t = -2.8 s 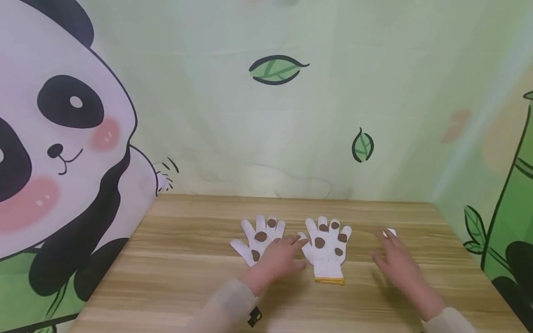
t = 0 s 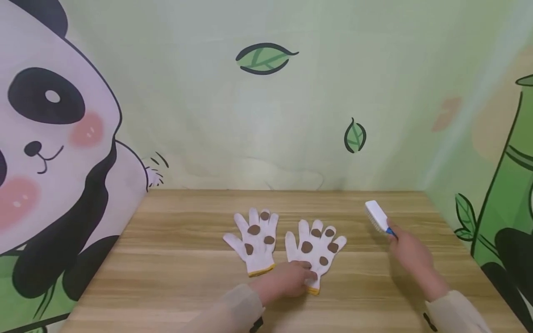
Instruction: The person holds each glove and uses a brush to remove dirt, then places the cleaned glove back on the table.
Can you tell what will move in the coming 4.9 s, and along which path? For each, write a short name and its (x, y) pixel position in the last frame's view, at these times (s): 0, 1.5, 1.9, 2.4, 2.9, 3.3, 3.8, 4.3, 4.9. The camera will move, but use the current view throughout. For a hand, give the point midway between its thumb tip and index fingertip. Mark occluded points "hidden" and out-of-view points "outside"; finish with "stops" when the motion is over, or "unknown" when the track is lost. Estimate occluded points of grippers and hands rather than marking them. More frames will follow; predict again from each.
white brush with blue handle: (382, 222) (358, 239) (348, 247) (340, 250) (342, 247) (342, 246) (349, 236) (347, 244) (357, 236)
white glove with yellow cuff: (312, 257) (307, 269) stops
brown dirt patch: (330, 232) (327, 245) (327, 245) hidden hidden hidden (336, 237) stops
brown dirt patch: (333, 247) (328, 261) stops
brown dirt patch: (323, 261) (316, 269) stops
left hand: (304, 274) (309, 265) stops
right hand: (376, 223) (356, 240) (345, 246) (340, 249) (341, 247) (341, 246) (347, 240) (347, 246) (354, 239)

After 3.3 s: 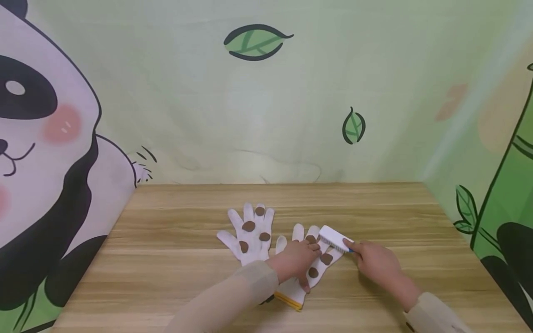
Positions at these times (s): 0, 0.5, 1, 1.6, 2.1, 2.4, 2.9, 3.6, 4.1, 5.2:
white brush with blue handle: (340, 242) (348, 233) (346, 241) (356, 232) (351, 240) (349, 245) (342, 256) stops
right hand: (339, 242) (345, 236) (345, 242) (353, 235) (350, 242) (349, 246) (344, 258) (343, 256) (346, 257) (347, 259)

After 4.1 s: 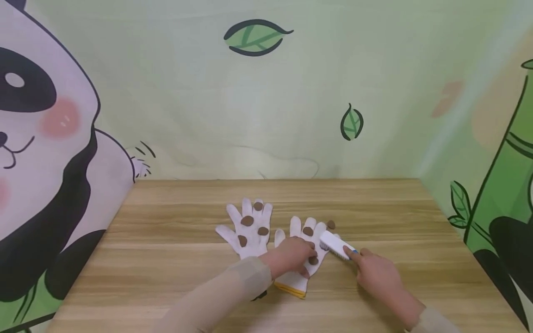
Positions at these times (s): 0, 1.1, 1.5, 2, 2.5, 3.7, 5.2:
white brush with blue handle: (340, 248) (339, 250) (338, 252) (347, 243) (348, 239) (341, 241) (348, 238)
right hand: (342, 251) (343, 253) (342, 256) (347, 249) (349, 244) (341, 242) (348, 241)

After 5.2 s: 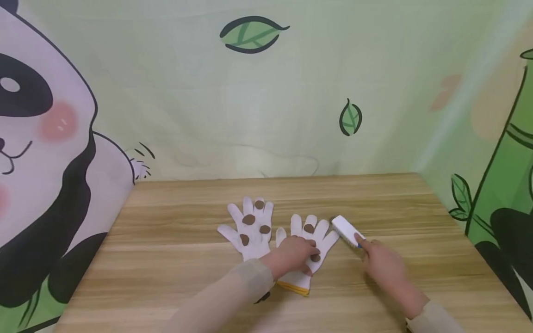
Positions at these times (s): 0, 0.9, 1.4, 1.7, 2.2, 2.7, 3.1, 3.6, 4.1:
white brush with blue handle: (350, 234) (321, 233) (319, 231) (321, 229) (326, 221) (324, 226) (325, 222) (333, 218) (351, 216)
left hand: (307, 257) (297, 245) stops
right hand: (349, 237) (325, 234) (324, 234) (327, 232) (329, 224) (325, 227) (326, 222) (332, 219) (349, 219)

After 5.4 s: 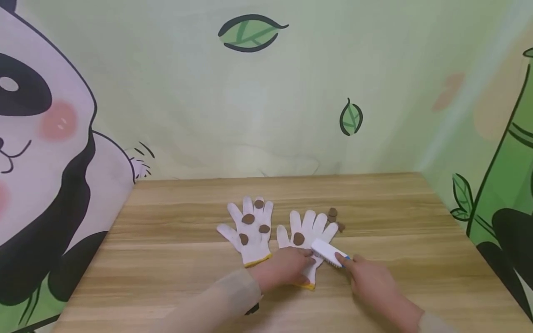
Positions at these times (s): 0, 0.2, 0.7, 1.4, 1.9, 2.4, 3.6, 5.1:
white brush with blue handle: (333, 254) (333, 249) (341, 240) (337, 243) (358, 232) (348, 248) (351, 240) (310, 242)
brown dirt patch: hidden hidden (322, 242) (330, 239) (337, 237) stops
left hand: (306, 263) (307, 262) (307, 261) (307, 262) (306, 262) (306, 262) (307, 262) (292, 267)
right hand: (335, 257) (336, 254) (340, 245) (339, 246) (353, 237) (348, 249) (352, 240) (313, 242)

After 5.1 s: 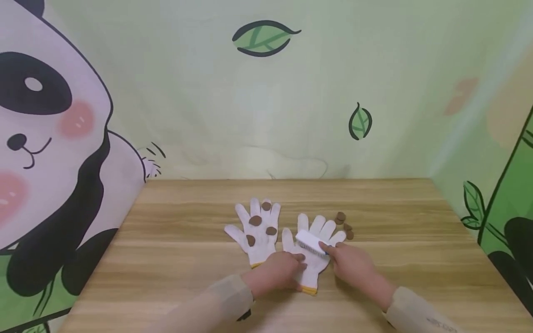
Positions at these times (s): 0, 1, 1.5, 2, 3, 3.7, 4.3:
white brush with blue handle: (316, 245) (327, 227) (324, 232) (329, 227) (335, 220) (353, 213) (350, 215)
large brown dirt patch: hidden (312, 229) hidden hidden hidden (333, 213) (329, 214)
left hand: (298, 269) (299, 259) (302, 253) (301, 254) (301, 254) (302, 253) (304, 260)
right hand: (320, 245) (327, 231) (326, 234) (331, 230) (333, 222) (352, 217) (351, 218)

